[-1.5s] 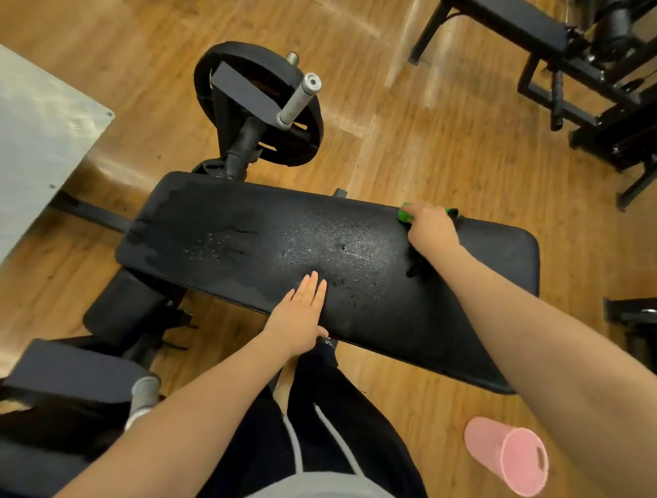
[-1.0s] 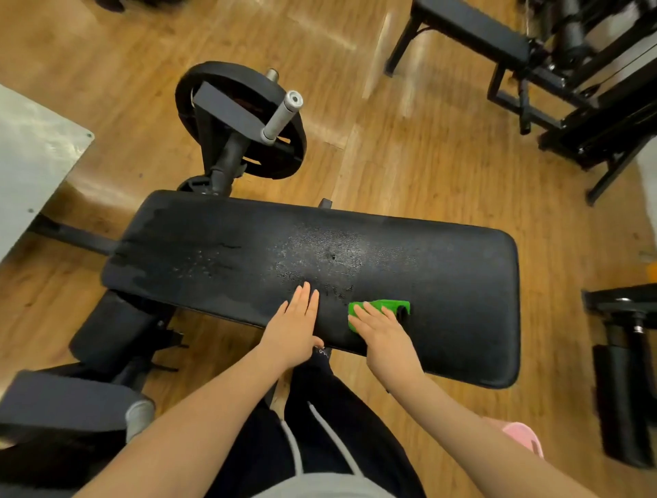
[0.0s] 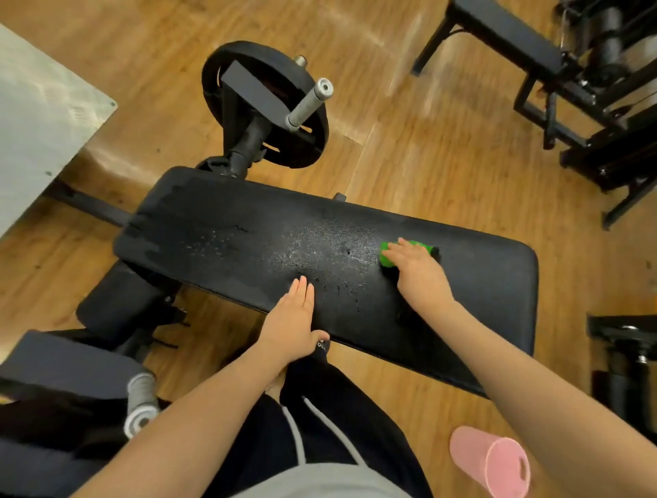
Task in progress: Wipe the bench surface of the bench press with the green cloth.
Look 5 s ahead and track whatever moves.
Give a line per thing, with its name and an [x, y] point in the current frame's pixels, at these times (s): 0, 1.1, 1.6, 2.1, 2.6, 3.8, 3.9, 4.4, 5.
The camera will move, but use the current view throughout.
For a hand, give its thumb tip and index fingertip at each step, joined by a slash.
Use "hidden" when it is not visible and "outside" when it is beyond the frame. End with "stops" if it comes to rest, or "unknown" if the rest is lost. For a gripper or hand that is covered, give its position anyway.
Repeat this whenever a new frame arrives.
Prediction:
green cloth: [406, 252] [364, 314] [362, 316] [376, 263] [348, 253] [335, 245] [319, 276] [359, 206] [313, 294]
left hand: [330, 325]/[310, 275] [317, 335]/[310, 277] [300, 331]/[281, 282] [318, 320]/[278, 284] [340, 317]/[274, 294] [347, 325]/[274, 300] [344, 325]/[273, 301] [347, 324]/[273, 301] [342, 325]/[264, 312]
right hand: [410, 268]/[386, 243] [357, 352]/[334, 330] [364, 354]/[342, 355] [383, 276]/[354, 256] [340, 271]/[316, 255] [332, 263]/[316, 258] [317, 302]/[295, 293] [374, 214]/[348, 208] [324, 325]/[291, 317]

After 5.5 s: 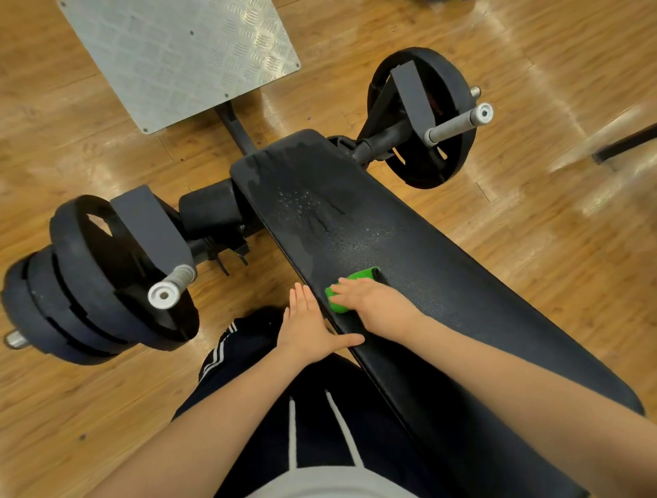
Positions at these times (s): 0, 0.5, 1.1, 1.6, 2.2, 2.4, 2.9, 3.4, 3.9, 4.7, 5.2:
green cloth: [352, 284] [419, 230] [364, 283] [331, 264] [418, 219] [410, 220] [320, 253] [324, 254] [390, 210] [315, 225] [305, 239]
left hand: [364, 337]/[303, 282] [364, 337]/[306, 277] [362, 336]/[305, 282] [363, 337]/[305, 282] [363, 336]/[310, 278] [364, 336]/[307, 278] [362, 338]/[305, 278] [362, 332]/[305, 281] [331, 275]/[291, 276] [333, 269]/[291, 266] [333, 268]/[292, 264]
right hand: [353, 310]/[326, 287] [405, 246]/[396, 234] [356, 308]/[331, 283] [315, 282]/[300, 265] [417, 231]/[404, 221] [396, 233]/[389, 226] [312, 272]/[291, 260] [316, 272]/[293, 258] [389, 216]/[375, 208] [318, 241]/[294, 230] [316, 256]/[281, 252]

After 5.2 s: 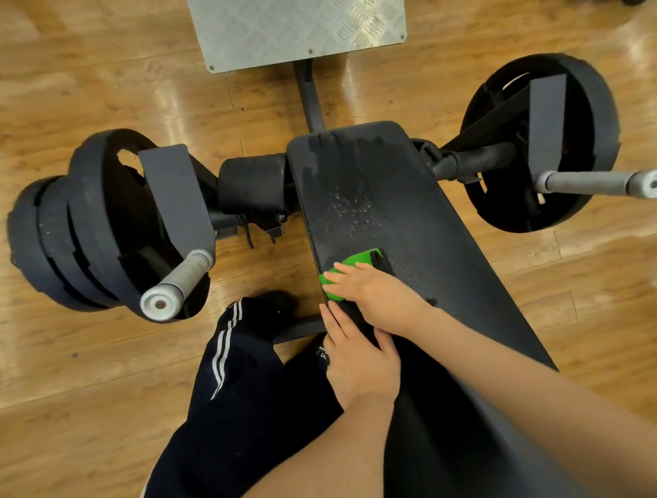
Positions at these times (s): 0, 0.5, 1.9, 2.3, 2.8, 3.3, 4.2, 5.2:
green cloth: [350, 268] [354, 254] [350, 237] [413, 221] [363, 221] [331, 222] [400, 204] [414, 190]
left hand: [374, 322]/[325, 297] [373, 321]/[324, 298] [393, 322]/[358, 296] [392, 322]/[355, 292] [391, 316]/[352, 282] [376, 309]/[342, 282] [373, 307]/[337, 279] [370, 299]/[339, 284]
right hand: [357, 294]/[316, 275] [357, 273]/[324, 249] [354, 252]/[321, 233] [401, 231]/[393, 212] [360, 235]/[333, 211] [337, 233]/[304, 221] [388, 218]/[369, 189] [407, 200]/[398, 182]

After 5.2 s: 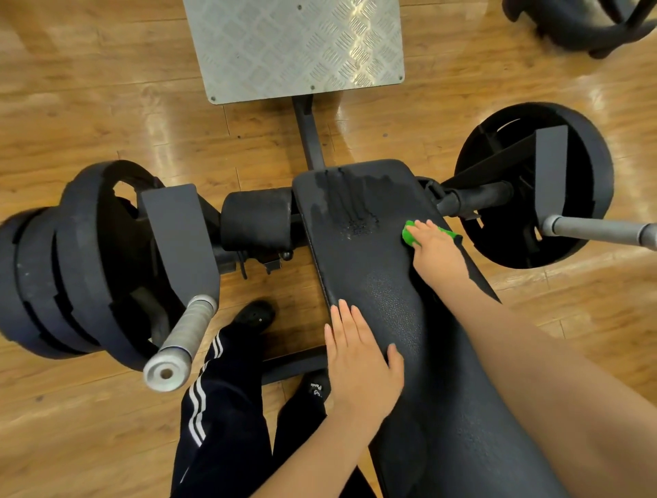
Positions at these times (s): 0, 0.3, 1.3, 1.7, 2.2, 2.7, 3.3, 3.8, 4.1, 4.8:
green cloth: [426, 233] [440, 223] [422, 210] [433, 216] [429, 222] [425, 212] [328, 208] [347, 206] [422, 198] [421, 195]
left hand: [391, 353]/[353, 332] [365, 290]/[321, 266] [367, 298]/[327, 285] [366, 291]/[322, 265] [369, 291]/[324, 271] [370, 275]/[337, 243] [368, 282]/[330, 266] [366, 285]/[328, 269] [365, 283]/[328, 266] [373, 280]/[330, 261]
right hand: [420, 243]/[409, 224] [436, 230]/[432, 213] [427, 222]/[405, 202] [420, 226]/[418, 203] [421, 228]/[412, 206] [413, 219]/[407, 198] [319, 219]/[302, 204] [352, 217]/[325, 195] [430, 210]/[414, 190] [418, 205]/[405, 182]

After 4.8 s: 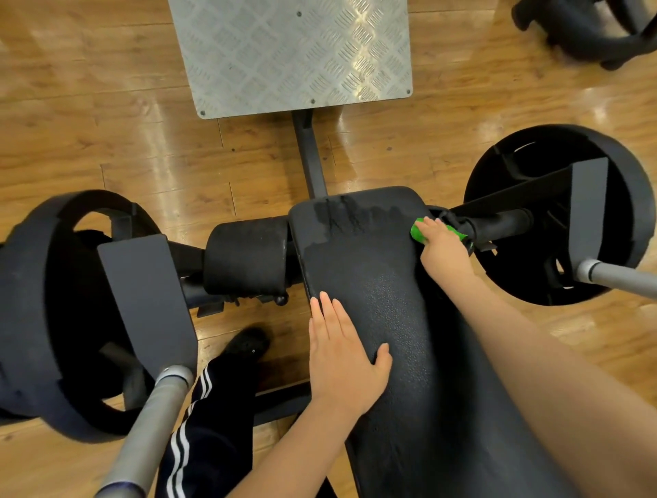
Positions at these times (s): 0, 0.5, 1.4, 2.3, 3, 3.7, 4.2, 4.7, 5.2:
green cloth: [436, 232] [358, 227] [431, 218] [334, 229] [313, 232] [343, 206] [332, 201] [406, 204] [366, 190]
left hand: [383, 344]/[332, 313] [367, 302]/[320, 266] [370, 307]/[325, 270] [368, 306]/[322, 267] [366, 307]/[321, 267] [368, 307]/[323, 266] [367, 307]/[322, 265] [366, 314]/[325, 292] [367, 307]/[322, 267]
right hand: [433, 244]/[417, 216] [348, 239]/[330, 212] [441, 233]/[423, 208] [345, 244]/[313, 232] [327, 248]/[294, 246] [329, 218]/[324, 195] [333, 215]/[311, 190] [412, 222]/[389, 192] [361, 202]/[348, 186]

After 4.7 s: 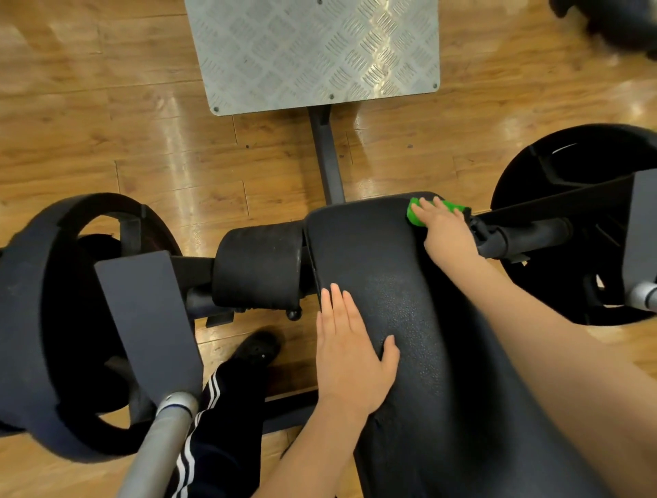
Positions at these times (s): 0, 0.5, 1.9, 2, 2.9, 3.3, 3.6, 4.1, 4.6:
green cloth: [434, 212] [390, 196] [508, 310] [529, 341] outside outside hidden hidden hidden
left hand: [388, 337]/[342, 308] [391, 333]/[341, 283] [385, 327]/[341, 285] [393, 339]/[353, 295] outside outside outside outside outside
right hand: [440, 232]/[414, 198] [383, 209]/[369, 190] [511, 334]/[495, 282] [525, 367]/[512, 309] outside outside outside unknown

